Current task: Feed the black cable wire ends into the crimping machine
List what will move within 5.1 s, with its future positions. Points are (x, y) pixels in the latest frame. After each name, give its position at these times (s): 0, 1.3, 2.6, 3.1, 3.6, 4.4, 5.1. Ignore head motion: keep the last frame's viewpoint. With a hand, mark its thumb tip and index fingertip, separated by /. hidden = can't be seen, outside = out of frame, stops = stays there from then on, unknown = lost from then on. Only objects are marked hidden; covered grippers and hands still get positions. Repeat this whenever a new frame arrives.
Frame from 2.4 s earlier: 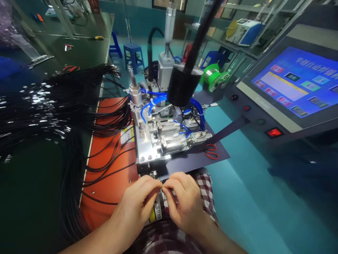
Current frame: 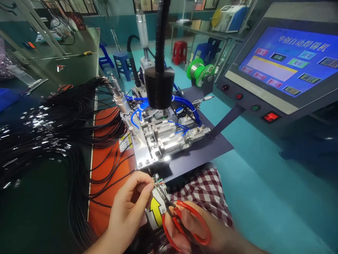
red-handled scissors: (182, 221) (215, 150) stops
black cable with stripped wires: (156, 185) (169, 219) (159, 189) (159, 189) (160, 190) (162, 194) (161, 200)
left hand: (152, 185)/(152, 187) (156, 220)/(166, 224) (160, 190)/(162, 187) (159, 187)/(158, 194) (159, 187)/(159, 193) (162, 193)/(162, 198) (159, 200)/(160, 204)
right hand: (181, 206)/(176, 240) (220, 151)/(215, 146) (158, 193)/(161, 199) (164, 189)/(165, 191) (163, 188)/(164, 191) (164, 189)/(166, 194) (164, 189)/(167, 194)

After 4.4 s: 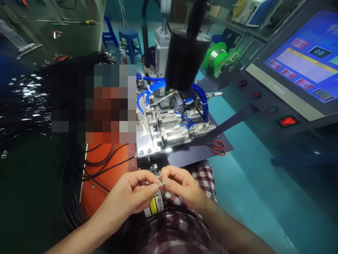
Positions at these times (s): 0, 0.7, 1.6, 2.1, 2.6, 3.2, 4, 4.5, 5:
black cable with stripped wires: (161, 185) (160, 191) (157, 189) (160, 189) (157, 180) stops
left hand: (162, 184)/(160, 189) (159, 191)/(158, 194) (156, 189)/(155, 194) (161, 187)/(157, 194) (157, 178)/(154, 185) (157, 178)/(155, 185) (157, 176)/(153, 182) (157, 177)/(154, 184) (158, 177)/(153, 185)
right hand: (165, 180)/(166, 185) (165, 181)/(167, 186) (161, 185)/(161, 188) (163, 182)/(165, 188) (159, 179)/(160, 182) (158, 178)/(160, 180) (157, 178)/(159, 181) (158, 178)/(159, 182) (156, 176)/(158, 180)

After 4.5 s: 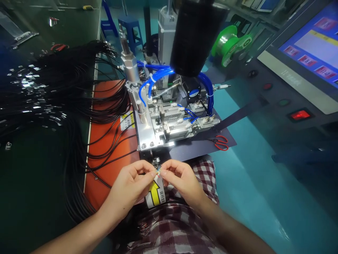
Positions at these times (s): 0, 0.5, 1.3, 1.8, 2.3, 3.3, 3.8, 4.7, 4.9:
black cable with stripped wires: (158, 172) (157, 172) (158, 160) stops
left hand: (159, 170)/(156, 177) (160, 170)/(155, 178) (147, 169)/(157, 162) (147, 168)/(157, 161) (147, 168)/(158, 161) (146, 170)/(157, 162) (146, 168)/(155, 162) (142, 170)/(153, 166) (144, 170)/(153, 165)
right hand: (160, 171)/(161, 175) (158, 169)/(160, 173) (162, 157)/(163, 162) stops

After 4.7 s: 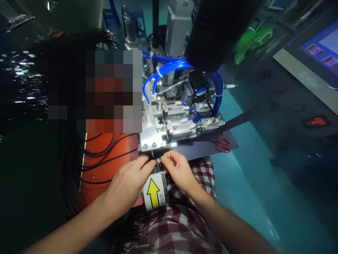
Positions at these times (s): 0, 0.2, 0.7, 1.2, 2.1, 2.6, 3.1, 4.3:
black cable with stripped wires: (158, 161) (158, 162) (157, 162) (158, 162) (158, 162) (157, 161) (157, 161) (145, 165)
left hand: (142, 170)/(153, 167) (143, 171)/(154, 166) (143, 169)/(153, 166) (144, 169)/(154, 166) (144, 170)/(154, 166) (144, 169)/(154, 165) (144, 175)/(154, 164) (122, 194)/(132, 172)

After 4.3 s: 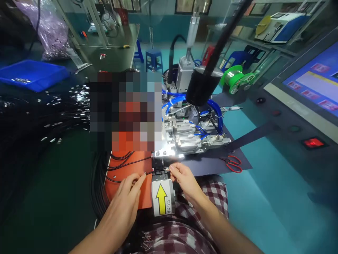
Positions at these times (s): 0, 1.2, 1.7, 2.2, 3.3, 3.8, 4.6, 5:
black cable with stripped wires: (157, 171) (146, 156) stops
left hand: (137, 192)/(146, 174) (138, 191)/(141, 173) (131, 177)/(139, 174) unknown
right hand: (169, 165)/(170, 172) (185, 168)/(184, 176) (187, 172)/(188, 180) (189, 174)/(189, 180) (182, 172)/(179, 174) (175, 173)/(175, 176) (177, 170)/(175, 176) (174, 174)/(173, 176)

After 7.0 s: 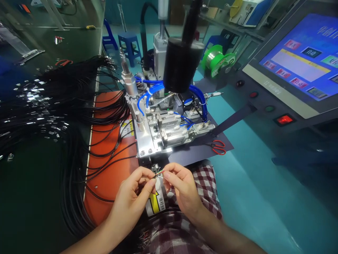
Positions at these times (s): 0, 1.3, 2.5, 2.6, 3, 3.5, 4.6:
black cable with stripped wires: (158, 174) (161, 182) (158, 177) stops
left hand: (156, 180)/(156, 182) (159, 184)/(160, 190) (156, 182)/(155, 184) (156, 181)/(155, 184) (155, 180)/(154, 184) (156, 171)/(154, 178) (154, 174)/(153, 184)
right hand: (163, 172)/(163, 175) (164, 171)/(163, 176) (164, 175)/(165, 177) (164, 174)/(165, 177) (161, 176)/(163, 180) (157, 183)/(159, 188) (158, 177)/(159, 180)

